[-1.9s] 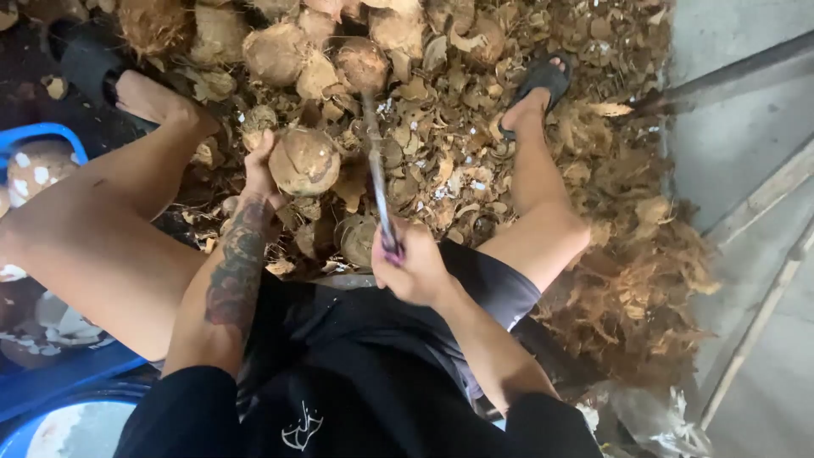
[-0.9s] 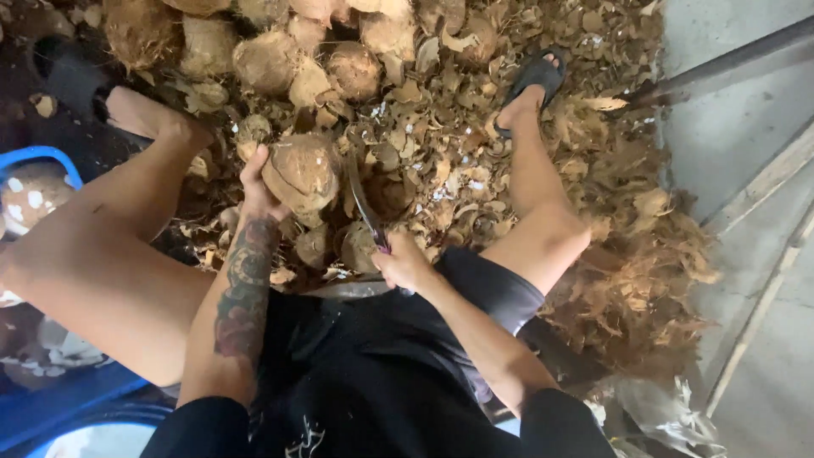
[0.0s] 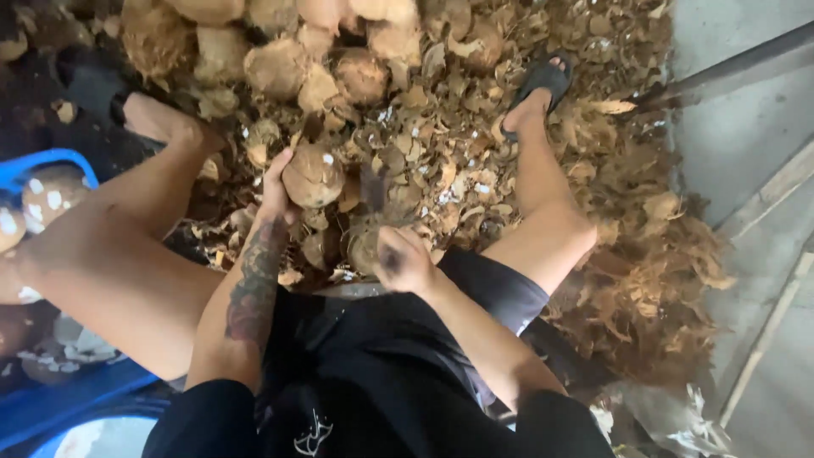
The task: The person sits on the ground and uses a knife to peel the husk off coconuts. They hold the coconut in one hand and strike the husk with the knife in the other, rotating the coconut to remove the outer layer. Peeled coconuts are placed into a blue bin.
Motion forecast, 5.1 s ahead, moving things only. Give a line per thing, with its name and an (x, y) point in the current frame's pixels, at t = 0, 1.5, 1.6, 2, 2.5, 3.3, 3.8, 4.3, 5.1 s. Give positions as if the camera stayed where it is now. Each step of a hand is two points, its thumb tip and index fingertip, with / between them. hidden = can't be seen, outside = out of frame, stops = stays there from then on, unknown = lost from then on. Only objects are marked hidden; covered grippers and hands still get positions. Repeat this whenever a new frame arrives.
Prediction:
curved machete knife: (379, 216) (381, 223) (400, 208) (389, 226) (384, 263) (393, 202) (378, 200) (392, 241) (362, 216)
brown coconut: (313, 176) (324, 181) (322, 179) (306, 175) (308, 176) (304, 173) (299, 162) (313, 174) (312, 165)
left hand: (287, 143)/(307, 146) (293, 163)/(313, 152) (300, 157)/(321, 151) (276, 151)/(302, 144) (274, 148)/(300, 143) (269, 142)/(297, 141) (252, 129)/(305, 120) (283, 143)/(307, 141) (278, 152)/(309, 140)
right hand: (369, 263)/(382, 258) (375, 271)/(378, 277) (372, 275)/(374, 280) (381, 261)/(381, 269) (372, 271)/(371, 271) (380, 261)/(386, 261) (383, 269)/(386, 276) (378, 260)/(381, 269) (366, 274)/(369, 269)

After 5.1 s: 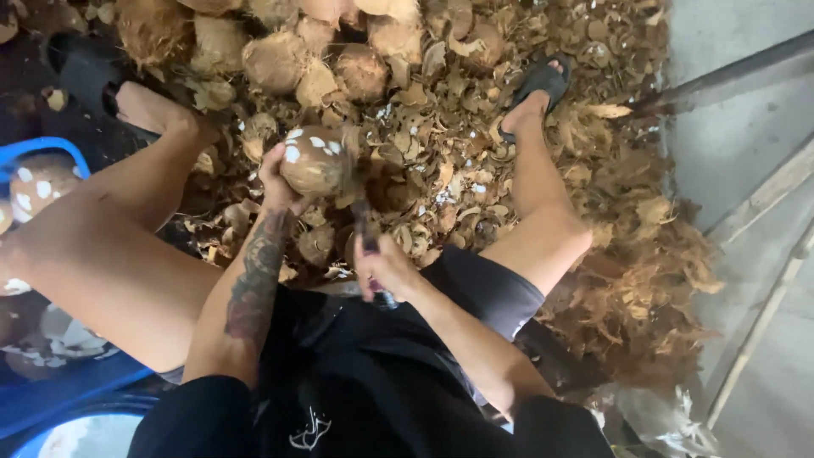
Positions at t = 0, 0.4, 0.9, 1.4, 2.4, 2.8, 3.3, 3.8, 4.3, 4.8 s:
curved machete knife: (361, 214) (426, 246) (328, 217) (371, 213) (376, 229) (462, 318) (512, 272) (401, 191) (381, 192) (380, 218)
brown coconut: (312, 160) (307, 166) (305, 164) (314, 167) (320, 191) (312, 180) (302, 181) (308, 180) (301, 170) (307, 183)
left hand: (278, 145)/(309, 135) (281, 141)/(303, 144) (288, 141)/(307, 129) (292, 141)/(312, 149) (300, 160)/(321, 164) (290, 154)/(314, 158) (276, 151)/(302, 156) (280, 146)/(306, 149) (259, 139)/(305, 126) (280, 152)/(304, 150)
right hand: (363, 271)/(366, 267) (365, 247)/(370, 256) (334, 273)/(335, 269) (363, 284)/(368, 287) (379, 268)/(384, 279) (384, 268)/(384, 264) (383, 268)/(389, 268) (382, 256)/(386, 259) (382, 258)/(382, 261) (381, 265)/(382, 276)

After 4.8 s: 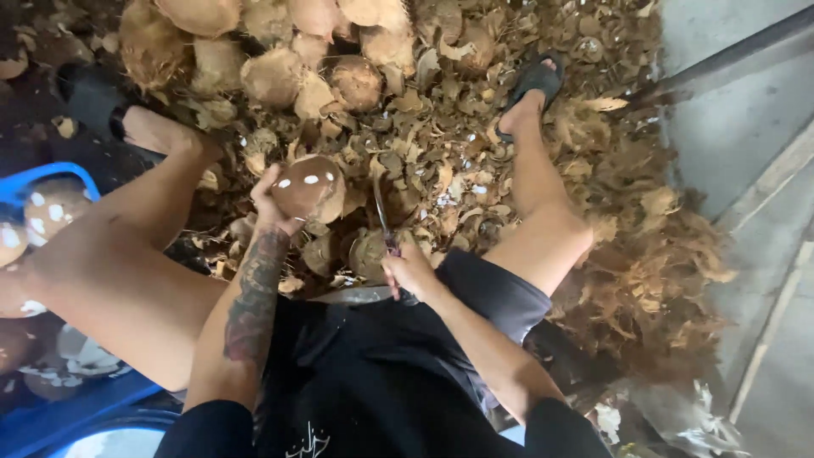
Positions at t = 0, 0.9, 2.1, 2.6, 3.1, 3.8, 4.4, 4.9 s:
curved machete knife: (383, 219) (497, 305) (456, 294) (491, 267) (395, 177) (378, 177) (350, 204) (359, 220)
brown coconut: (309, 190) (300, 190) (304, 180) (303, 188) (295, 176) (301, 173) (314, 183) (303, 184)
left hand: (281, 161)/(304, 158) (276, 165)/(299, 170) (275, 152)/(303, 160) (272, 154)/(301, 162) (259, 157)/(287, 150) (264, 157)/(307, 153) (282, 159)/(313, 159) (270, 150)/(301, 156)
right hand: (386, 265)/(389, 276) (394, 258)/(394, 251) (381, 265)/(385, 269) (388, 264)/(393, 264) (382, 250)/(388, 255) (348, 268)/(351, 260) (346, 268)/(357, 287) (361, 258)/(364, 259)

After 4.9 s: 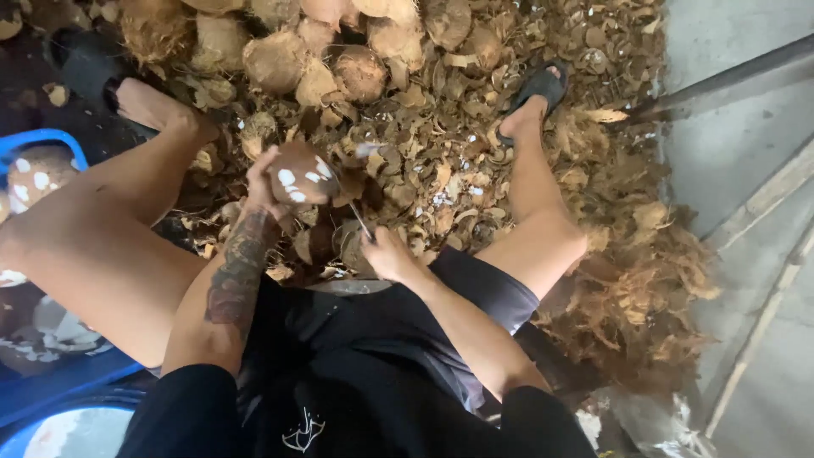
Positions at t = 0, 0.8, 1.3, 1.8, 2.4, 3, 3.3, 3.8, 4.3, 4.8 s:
curved machete knife: (357, 214) (371, 188) (362, 210) (364, 217) (367, 206) (355, 199) (376, 204) (370, 195) (365, 192) (347, 208)
brown coconut: (303, 174) (276, 157) (287, 166) (308, 176) (322, 179) (326, 194) (326, 190) (324, 189) (326, 185) (334, 187)
left hand: (270, 138)/(302, 146) (229, 133)/(285, 116) (247, 142)/(289, 121) (279, 137)/(305, 138) (304, 144)/(318, 154) (331, 151)/(333, 163) (325, 153)/(334, 168) (325, 144)/(333, 163) (293, 196)/(333, 157) (329, 149)/(319, 169)
right hand: (357, 253)/(360, 254) (343, 269)/(350, 262) (356, 243)/(357, 247) (358, 243)/(359, 238) (362, 243)/(362, 236) (369, 245)/(369, 230) (378, 240)/(371, 238) (377, 236)/(375, 229) (374, 242)/(373, 223) (361, 246)/(364, 239)

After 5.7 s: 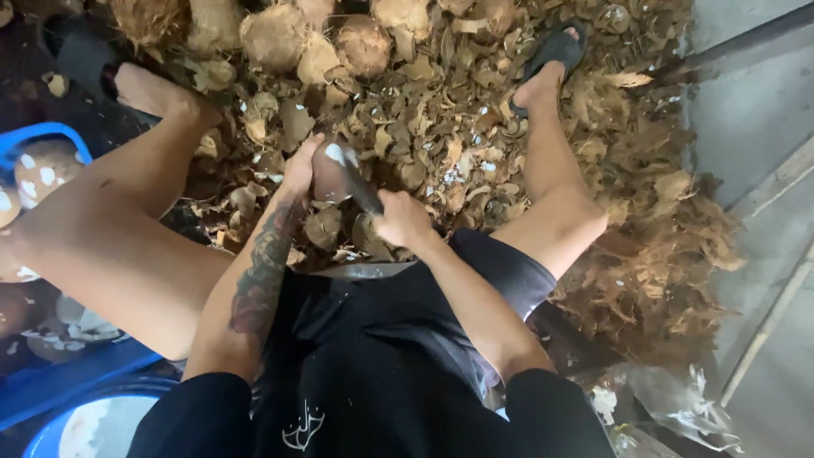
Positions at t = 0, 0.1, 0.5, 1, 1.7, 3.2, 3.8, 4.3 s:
curved machete knife: (357, 186) (386, 176) (384, 180) (399, 178) (346, 218) (342, 213) (398, 174) (385, 179)
left hand: (326, 135)/(325, 151) (321, 138)/(335, 152) (304, 140)/(329, 150) (307, 134)/(342, 144) (325, 150)/(339, 162) (312, 141)/(329, 145) (302, 131)/(337, 135) (317, 144)/(338, 153)
right hand: (377, 225)/(380, 216) (384, 209)/(384, 213) (371, 213)/(373, 208) (391, 209)/(392, 199) (368, 235)/(368, 224) (361, 238)/(368, 217) (384, 205)/(384, 206) (385, 213)/(387, 214)

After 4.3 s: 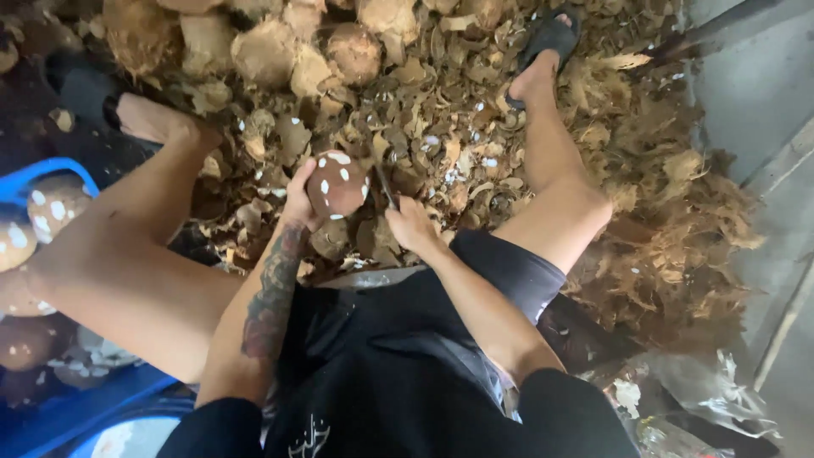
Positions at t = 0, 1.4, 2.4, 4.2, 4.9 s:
curved machete knife: (383, 178) (339, 200) (383, 164) hidden hidden
brown coconut: (337, 183) (337, 183) (336, 172) outside (51, 327)
left hand: (311, 149)/(334, 155) (315, 154)/(334, 166) (309, 141)/(333, 149) (52, 211)/(25, 208) outside/(41, 319)
right hand: (385, 212)/(387, 213) (346, 240)/(367, 222) (373, 185)/(380, 203) outside (79, 310)/(61, 271)

